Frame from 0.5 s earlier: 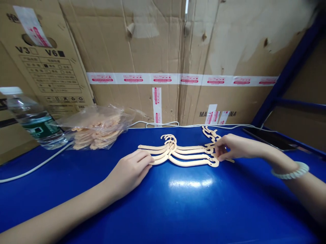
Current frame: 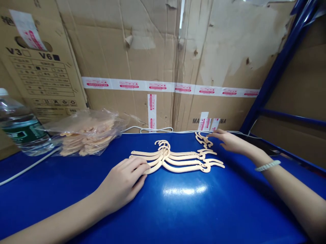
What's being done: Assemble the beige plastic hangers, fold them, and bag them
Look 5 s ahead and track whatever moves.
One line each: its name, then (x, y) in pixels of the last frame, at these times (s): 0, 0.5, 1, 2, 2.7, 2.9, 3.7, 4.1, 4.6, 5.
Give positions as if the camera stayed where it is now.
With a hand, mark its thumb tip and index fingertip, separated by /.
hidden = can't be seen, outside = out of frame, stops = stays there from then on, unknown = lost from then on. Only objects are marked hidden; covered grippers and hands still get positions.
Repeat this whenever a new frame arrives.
beige plastic hanger: (164, 161) (162, 161) (162, 162) (164, 146) stops
beige plastic hanger: (166, 157) (166, 157) (166, 157) (164, 142) stops
beige plastic hanger: (167, 153) (167, 153) (167, 153) (165, 140) (163, 140) stops
beige plastic hanger: (168, 151) (168, 151) (168, 151) (167, 138) stops
left hand: (144, 173)/(151, 171) (143, 172)/(150, 173) (142, 173)/(150, 171) (157, 152)/(156, 142) (149, 178)/(158, 166) (148, 177)/(157, 167) (149, 178)/(158, 171) stops
right hand: (223, 143)/(207, 136) (206, 141)/(192, 140) (194, 134)/(190, 130) (178, 151)/(177, 140) (179, 162)/(194, 167) (173, 178)/(190, 184) (171, 178)/(189, 189) (181, 151)/(193, 162) (196, 137)/(192, 138) (197, 136)/(191, 133)

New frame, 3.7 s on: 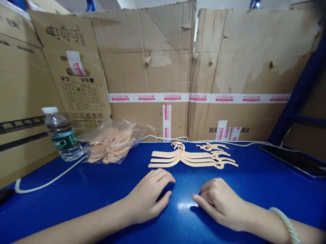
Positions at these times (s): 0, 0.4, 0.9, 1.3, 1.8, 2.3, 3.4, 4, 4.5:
beige plastic hanger: (180, 159) (180, 159) (180, 159) (180, 159) (180, 159) (180, 159) (183, 158) (194, 155) (197, 158)
beige hanger end piece: hidden (210, 147) (212, 146) (213, 143) (178, 171) (176, 172) (152, 164) (142, 162) (146, 162)
left hand: (168, 193)/(177, 185) (168, 193)/(177, 188) (168, 192)/(177, 188) (167, 192)/(177, 187) (177, 223)/(187, 175) (177, 186)/(177, 177) (165, 171)/(159, 167) (159, 162)/(154, 162) (158, 164)/(154, 167)
right hand: (192, 195)/(213, 211) (201, 165)/(216, 178) (215, 149)/(210, 149) (216, 147)/(208, 144) (194, 195)/(181, 173) (192, 202)/(176, 181) (200, 167)/(193, 164) (203, 162)/(203, 162) (206, 162)/(201, 160)

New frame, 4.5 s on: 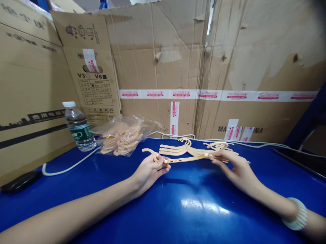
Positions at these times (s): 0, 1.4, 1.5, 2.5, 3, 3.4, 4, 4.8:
beige plastic hanger: (205, 155) (202, 144) (199, 151) (192, 159) stops
beige hanger end piece: (154, 155) (155, 146) (153, 164) (147, 166) stops
left hand: (166, 158)/(162, 161) (180, 183)/(182, 179) (188, 211)/(200, 205) (186, 201)/(189, 182) (180, 192)/(178, 200) (181, 193)/(177, 201) (180, 192)/(188, 197) (175, 191)/(180, 202)
right hand: (214, 160)/(209, 157) (213, 158)/(208, 155) (211, 162)/(204, 159) (204, 167)/(203, 168) (228, 148)/(243, 154) (238, 174)/(235, 170) (243, 164)/(241, 166) (243, 163)/(240, 167)

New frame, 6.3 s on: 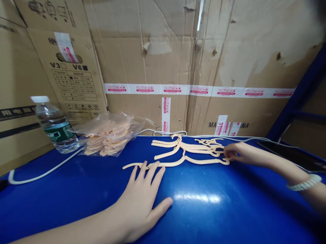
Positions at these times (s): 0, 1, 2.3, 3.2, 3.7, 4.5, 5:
beige plastic hanger: (179, 146) (179, 146) (179, 146) (179, 145) (180, 140) (201, 157) (198, 165)
beige hanger end piece: (138, 165) (133, 171) stops
beige hanger end piece: (208, 142) (210, 140) (207, 139) (162, 161) (143, 150) (137, 159) (137, 163)
left hand: (168, 200)/(166, 170) (168, 191)/(178, 195) (163, 191)/(169, 200) (170, 167)/(166, 175) (162, 159)/(150, 157) (152, 162)/(149, 165) (153, 167)/(150, 171)
right hand: (230, 158)/(229, 161) (209, 140)/(209, 139) (208, 138)/(209, 141) (190, 155)/(190, 157) (196, 145)/(196, 146) (211, 165)/(206, 162) (211, 169)/(207, 168)

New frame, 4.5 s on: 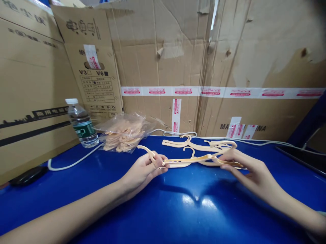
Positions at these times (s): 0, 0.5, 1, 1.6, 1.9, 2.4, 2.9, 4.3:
beige plastic hanger: (213, 157) (209, 165) (206, 161) (201, 151) (197, 163) stops
beige hanger end piece: (148, 166) (148, 166) (148, 166) (148, 166) (148, 166) (148, 166) (149, 162) (148, 159)
beige hanger end piece: (152, 155) (152, 159) (146, 158) (152, 171) (149, 170) (147, 171) (146, 168) (148, 162)
left hand: (165, 159)/(162, 161) (167, 163)/(163, 168) (165, 162)/(160, 166) (181, 209)/(193, 213) (181, 210)/(188, 200) (180, 206)/(185, 188) (175, 195)/(178, 173) (173, 190)/(175, 170)
right hand: (224, 166)/(219, 163) (224, 170)/(220, 169) (222, 173)/(215, 169) (220, 167)/(217, 166) (217, 173)/(212, 174) (223, 166)/(214, 163) (223, 166)/(217, 165) (240, 172)/(227, 161)

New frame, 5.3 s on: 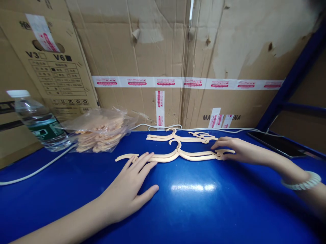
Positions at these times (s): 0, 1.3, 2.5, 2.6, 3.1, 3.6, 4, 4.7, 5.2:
beige hanger end piece: hidden (197, 133) (197, 133) (197, 133) (197, 133) (197, 133) (192, 130) (170, 128) (150, 154)
left hand: (155, 185)/(158, 164) (153, 182)/(151, 189) (155, 185)/(149, 191) (154, 184)/(151, 191) (156, 187)/(146, 196) (170, 180)/(156, 189) (169, 184)/(180, 183) (170, 182)/(177, 170) (166, 155)/(163, 166)
right hand: (219, 155)/(211, 151) (200, 169)/(203, 175) (200, 168)/(204, 175) (199, 168)/(204, 175) (199, 169)/(203, 174) (199, 130)/(199, 131) (189, 132)/(189, 130) (183, 132)/(188, 131) (178, 141)/(178, 144)

